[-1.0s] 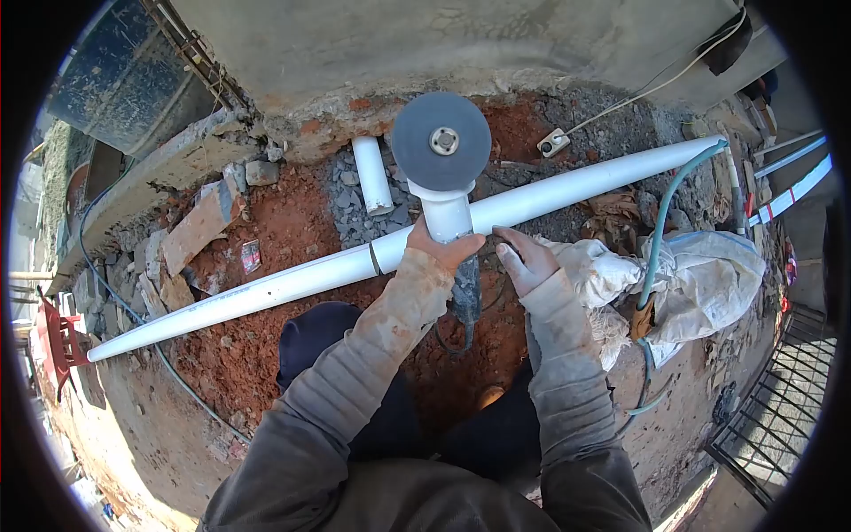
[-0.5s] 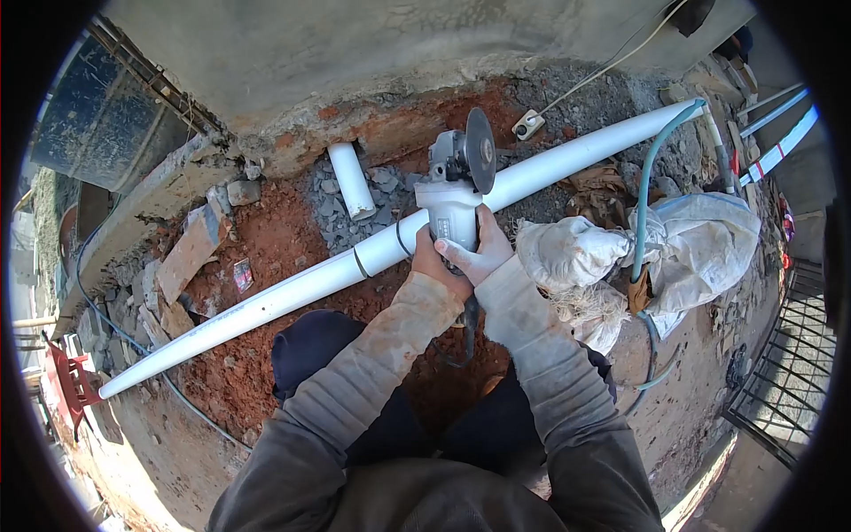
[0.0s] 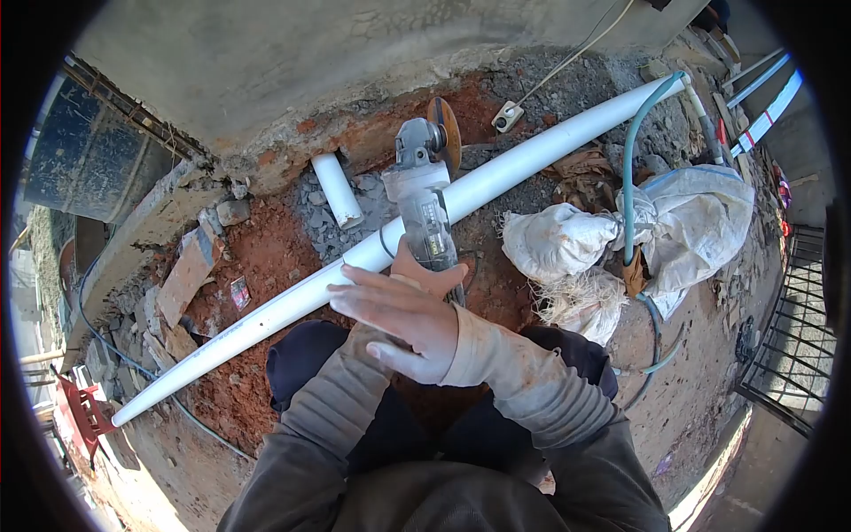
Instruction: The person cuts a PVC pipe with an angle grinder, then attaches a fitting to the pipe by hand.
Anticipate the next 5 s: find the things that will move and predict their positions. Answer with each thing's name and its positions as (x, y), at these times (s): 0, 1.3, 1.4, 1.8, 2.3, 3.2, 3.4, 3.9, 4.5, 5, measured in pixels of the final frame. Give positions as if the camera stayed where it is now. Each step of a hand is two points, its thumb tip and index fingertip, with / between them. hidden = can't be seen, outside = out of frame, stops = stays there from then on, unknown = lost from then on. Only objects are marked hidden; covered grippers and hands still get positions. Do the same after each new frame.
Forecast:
angle grinder: (423, 203) (449, 207) (454, 208) (484, 190) (438, 202) (365, 228) (356, 205) (305, 230) hidden hidden
left hand: (438, 244)/(434, 230) (477, 298)/(450, 239) (455, 311)/(439, 259) (421, 282)/(404, 247) (463, 290)/(441, 231) (402, 253)/(383, 211) (384, 257)/(362, 201) (334, 227)/(320, 217) unknown
right hand: (390, 310)/(379, 251) (439, 262)/(434, 223) (445, 255)/(453, 220) (470, 227)/(487, 193) (419, 245)/(435, 198) (379, 301)/(389, 243) (385, 321)/(375, 259) (356, 325)/(356, 273) unknown

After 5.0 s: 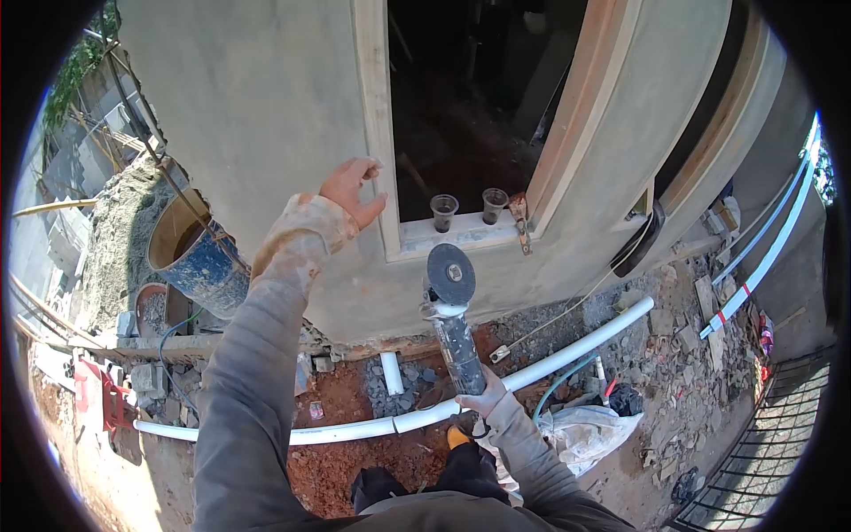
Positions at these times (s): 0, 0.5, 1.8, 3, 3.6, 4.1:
angle grinder: (452, 326) (531, 413) (447, 269) (406, 219) stops
clear plastic cup: (443, 211) (443, 210) (469, 207) (469, 207) (469, 207) hidden
left hand: (381, 204)/(381, 169) (453, 215)/(434, 194) (351, 85)/(321, 52) (368, 94)/(333, 58) (362, 98)/(327, 64) (283, 148)/(256, 115)
right hand: (457, 403)/(465, 373) (542, 466)/(546, 444) (463, 329)/(469, 309) (401, 259)/(421, 250) (419, 259)/(437, 255) (513, 470)/(513, 467)

